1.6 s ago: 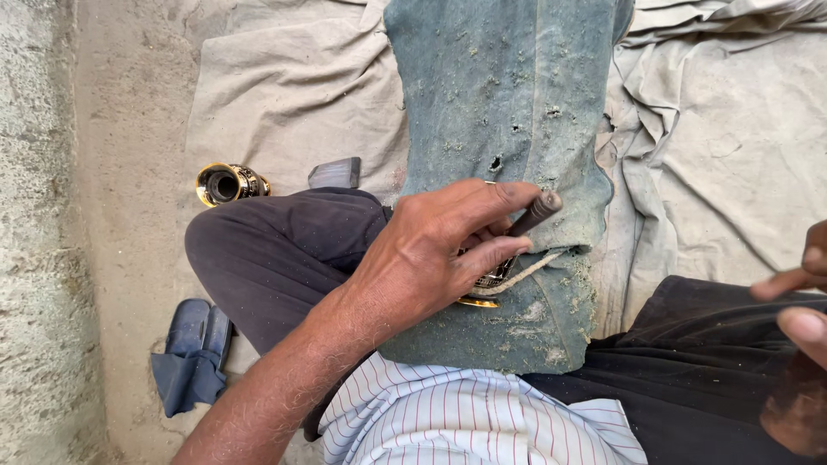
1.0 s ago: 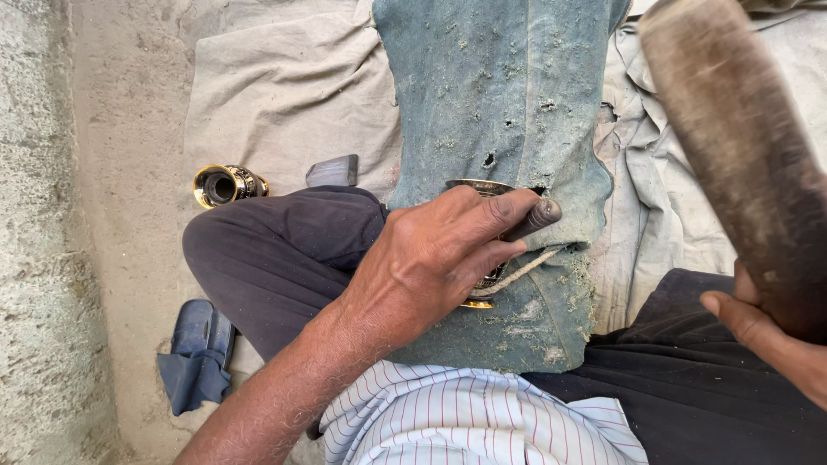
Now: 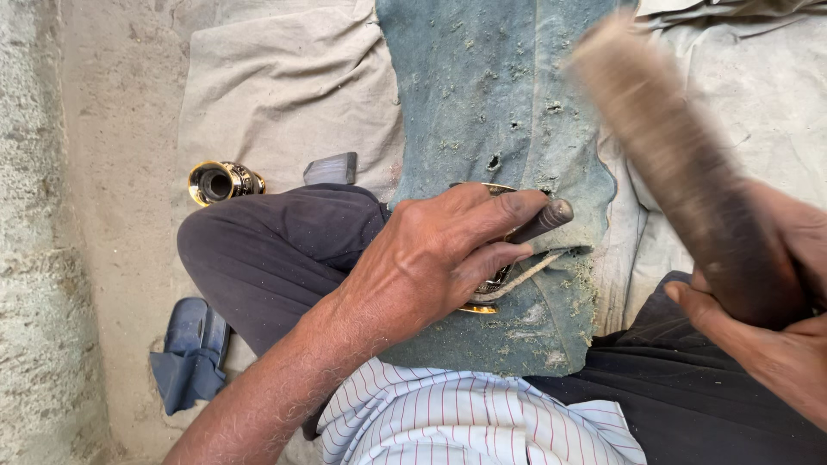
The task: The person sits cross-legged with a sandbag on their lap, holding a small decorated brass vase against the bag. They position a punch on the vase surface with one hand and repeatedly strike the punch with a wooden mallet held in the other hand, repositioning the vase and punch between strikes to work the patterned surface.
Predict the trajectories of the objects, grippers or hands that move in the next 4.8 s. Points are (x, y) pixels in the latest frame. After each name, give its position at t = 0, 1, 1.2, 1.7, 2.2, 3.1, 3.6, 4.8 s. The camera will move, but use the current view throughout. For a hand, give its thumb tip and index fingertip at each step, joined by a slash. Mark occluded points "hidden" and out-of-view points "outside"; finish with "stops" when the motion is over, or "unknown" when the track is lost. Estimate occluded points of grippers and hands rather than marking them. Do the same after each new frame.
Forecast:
dark metal punch: (539, 223) (542, 227) (543, 227) (549, 225) (549, 223) (551, 210) (550, 214) (533, 224)
wooden mallet stick: (685, 181) (680, 232) (700, 230) outside (807, 159) (820, 195) hidden (698, 223)
left hand: (523, 260)/(540, 205) (526, 260)/(539, 206) (527, 260)/(542, 209) (533, 261)/(549, 205) (537, 257)/(550, 203) (537, 252)/(554, 196) (539, 249)/(555, 194) (531, 252)/(529, 199)
right hand: (695, 295)/(681, 232) (711, 303)/(720, 245) (735, 294)/(755, 265) (755, 305)/(771, 298) (764, 301)/(778, 308) (778, 293)/(792, 309) (792, 295)/(814, 312) (765, 283)/(790, 288)

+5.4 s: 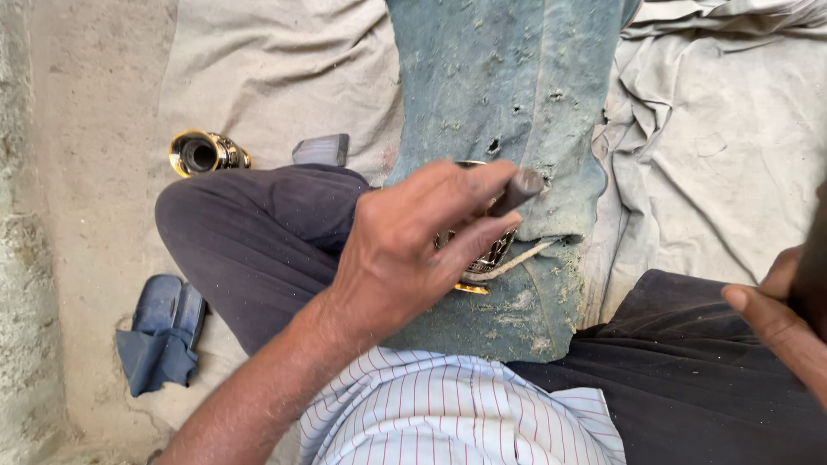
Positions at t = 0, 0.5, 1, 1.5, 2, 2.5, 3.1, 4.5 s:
dark metal punch: (513, 195) (532, 182) (530, 188) (534, 187) (527, 193) (533, 184) (542, 185) (551, 187)
wooden mallet stick: (814, 265) (703, 186) (793, 140) (788, 157) (678, 209) outside (788, 165) (819, 337)
left hand: (516, 228)/(520, 170) (522, 221)/(531, 150) (519, 225)/(533, 160) (522, 226)/(537, 163) (522, 221)/(533, 162) (522, 220)/(538, 156) (526, 227)/(544, 162) (533, 223)/(549, 166)
right hand: (729, 293)/(752, 299) (719, 282)/(730, 300) (722, 262)/(730, 271) (718, 264)/(724, 265) (740, 268)/(722, 244) (773, 262)/(795, 286) (762, 290)/(779, 301) (778, 287)/(797, 290)

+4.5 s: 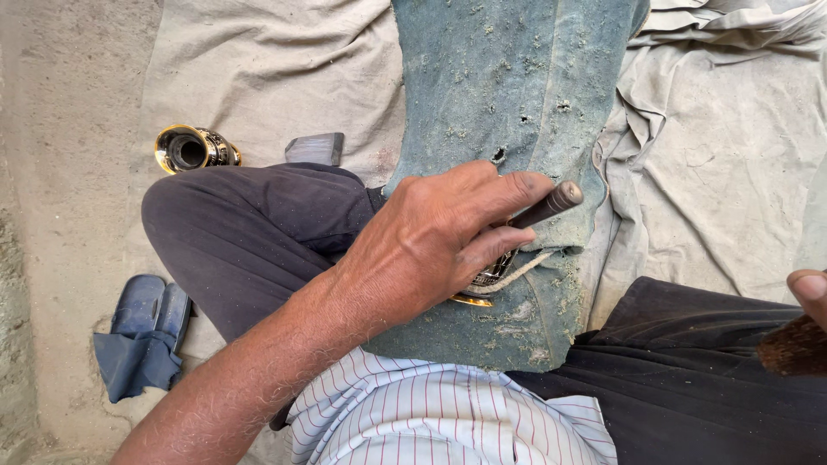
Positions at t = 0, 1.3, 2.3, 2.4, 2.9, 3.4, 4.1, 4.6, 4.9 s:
dark metal punch: (545, 208) (435, 216) (586, 263) (591, 264) (593, 262) (591, 264) (591, 281) (475, 226) (521, 253)
wooden mallet stick: (793, 349) (652, 240) (657, 325) (663, 318) (682, 320) (619, 332) (618, 316) (659, 318) (738, 311)
engraved black and brass vase: (490, 270) (491, 244) (510, 207) (509, 208) (510, 209) (508, 209) (508, 211) (489, 259) (482, 217)
left hand: (527, 243)/(543, 188) (463, 251)/(454, 206) (559, 278)/(565, 256) (554, 281)/(569, 257) (546, 282)/(578, 250) (551, 280)/(584, 249) (552, 279)/(581, 259) (483, 260)/(486, 214) (511, 284)/(525, 234)
right hand: (756, 300)/(773, 303) (580, 308)/(590, 256) (609, 431)/(640, 367) (622, 412)/(661, 361) (621, 412)/(654, 367) (609, 409)/(639, 367) (595, 415)/(621, 378) (620, 370)/(625, 316) (636, 398)/(672, 331)

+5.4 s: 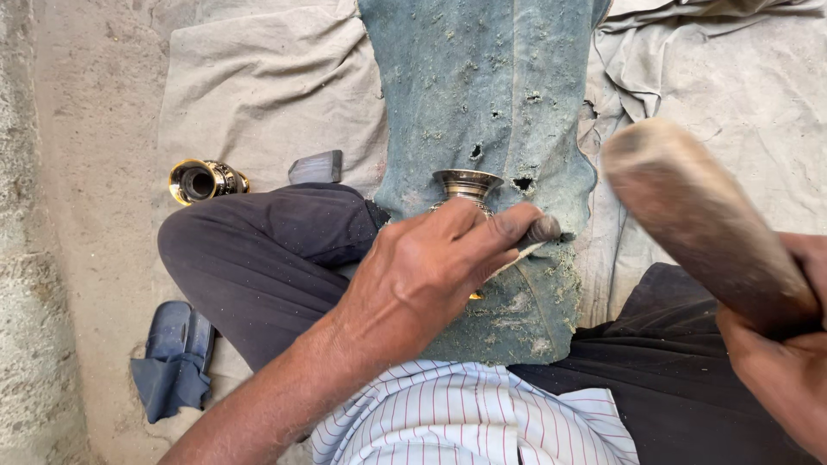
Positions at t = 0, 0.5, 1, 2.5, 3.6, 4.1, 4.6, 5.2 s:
dark metal punch: (536, 232) (530, 229) (526, 229) (516, 228) (521, 246) (522, 207) (525, 212) (528, 211)
wooden mallet stick: (708, 226) (764, 203) (652, 238) (748, 177) (667, 236) (779, 149) (664, 206) (672, 197)
engraved black and brass vase: (467, 194) (469, 190) (468, 190) (470, 195) (467, 195) (477, 269) (480, 269) (475, 274)
left hand: (514, 261)/(533, 212) (510, 262)/(528, 209) (510, 261)/(530, 206) (504, 261)/(520, 205) (505, 265)/(526, 217) (514, 241)/(527, 180) (512, 244)/(524, 186) (512, 241)/(527, 192)
right hand: (772, 269)/(759, 256) (726, 293)/(731, 250) (708, 284)/(716, 235) (735, 286)/(734, 243) (737, 280)/(736, 251) (762, 268)/(732, 251) (740, 269)/(748, 244) (725, 246)/(721, 216)

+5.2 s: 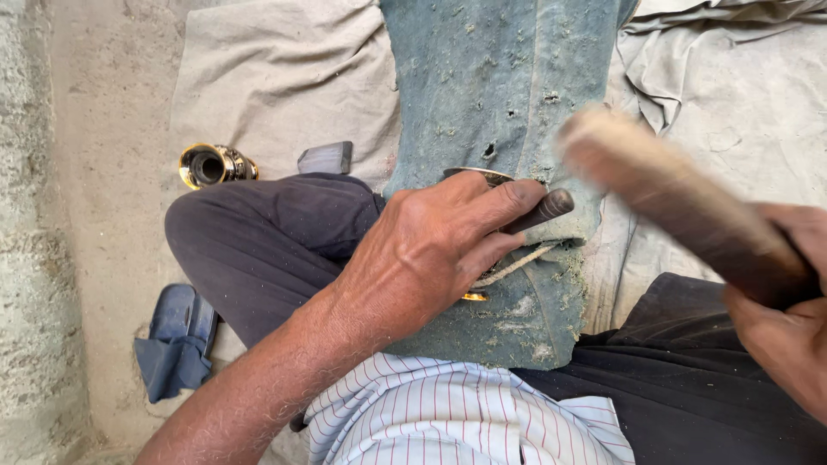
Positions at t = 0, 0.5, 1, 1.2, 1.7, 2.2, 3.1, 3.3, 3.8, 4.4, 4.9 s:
dark metal punch: (539, 213) (536, 209) (536, 206) (536, 206) (532, 210) (530, 214) (525, 221) (527, 218) (526, 222) (524, 205) (534, 208)
wooden mallet stick: (687, 207) (748, 180) (800, 192) (794, 181) (723, 208) (804, 269) (685, 229) (697, 220) (709, 219) (819, 311) (779, 159)
left hand: (521, 243)/(539, 193) (518, 243)/(532, 190) (520, 238)/(543, 181) (518, 241)/(538, 186) (517, 246)/(528, 193) (515, 247)/(532, 192) (512, 249)/(525, 200) (512, 251)/(522, 198) (511, 251)/(523, 198) (519, 242)/(526, 182) (518, 245)/(532, 193)
right hand: (740, 261)/(737, 229) (740, 265)/(752, 242) (736, 274)/(739, 250) (737, 279)/(738, 255) (744, 268)/(750, 246) (754, 271)/(759, 251) (762, 278)/(769, 261) (760, 279)/(768, 260) (764, 289)/(774, 271) (762, 262)/(772, 250) (743, 302)/(772, 315)

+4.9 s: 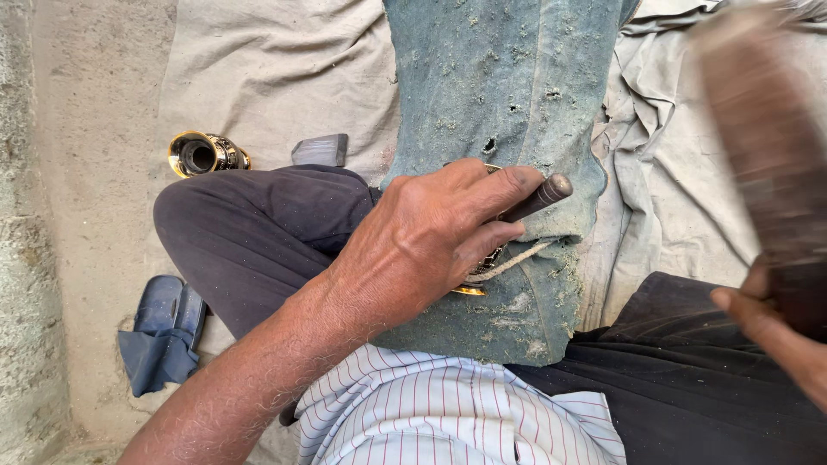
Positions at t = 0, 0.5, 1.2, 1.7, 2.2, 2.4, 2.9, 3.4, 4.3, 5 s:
dark metal punch: (536, 200) (538, 200) (535, 202) (540, 200) (407, 212) (449, 276) (456, 290) (376, 251) (341, 285) (436, 156)
wooden mallet stick: (769, 161) (794, 352) (808, 210) (810, 267) (540, 349) (515, 323) (515, 323) (515, 323) (535, 363) (593, 306)
engraved black and brass vase: (483, 261) (483, 263) (485, 262) (485, 260) (472, 225) stops
left hand: (519, 237)/(536, 185) (519, 235)/(538, 179) (520, 234)/(537, 182) (522, 233)/(542, 182) (425, 232)/(418, 191) (453, 287)/(452, 250) (461, 304)/(464, 270) (393, 274)/(384, 244) (359, 307)/(349, 278) (440, 185)/(433, 148)
right hand: (730, 300)/(758, 314) (746, 294)/(773, 308) (724, 288)/(756, 311) (711, 311)/(725, 301) (576, 406)/(592, 362) (503, 443)/(530, 376) (483, 399)/(500, 374) (514, 370)/(521, 357) (521, 406)/(563, 381) (529, 308)/(552, 269)

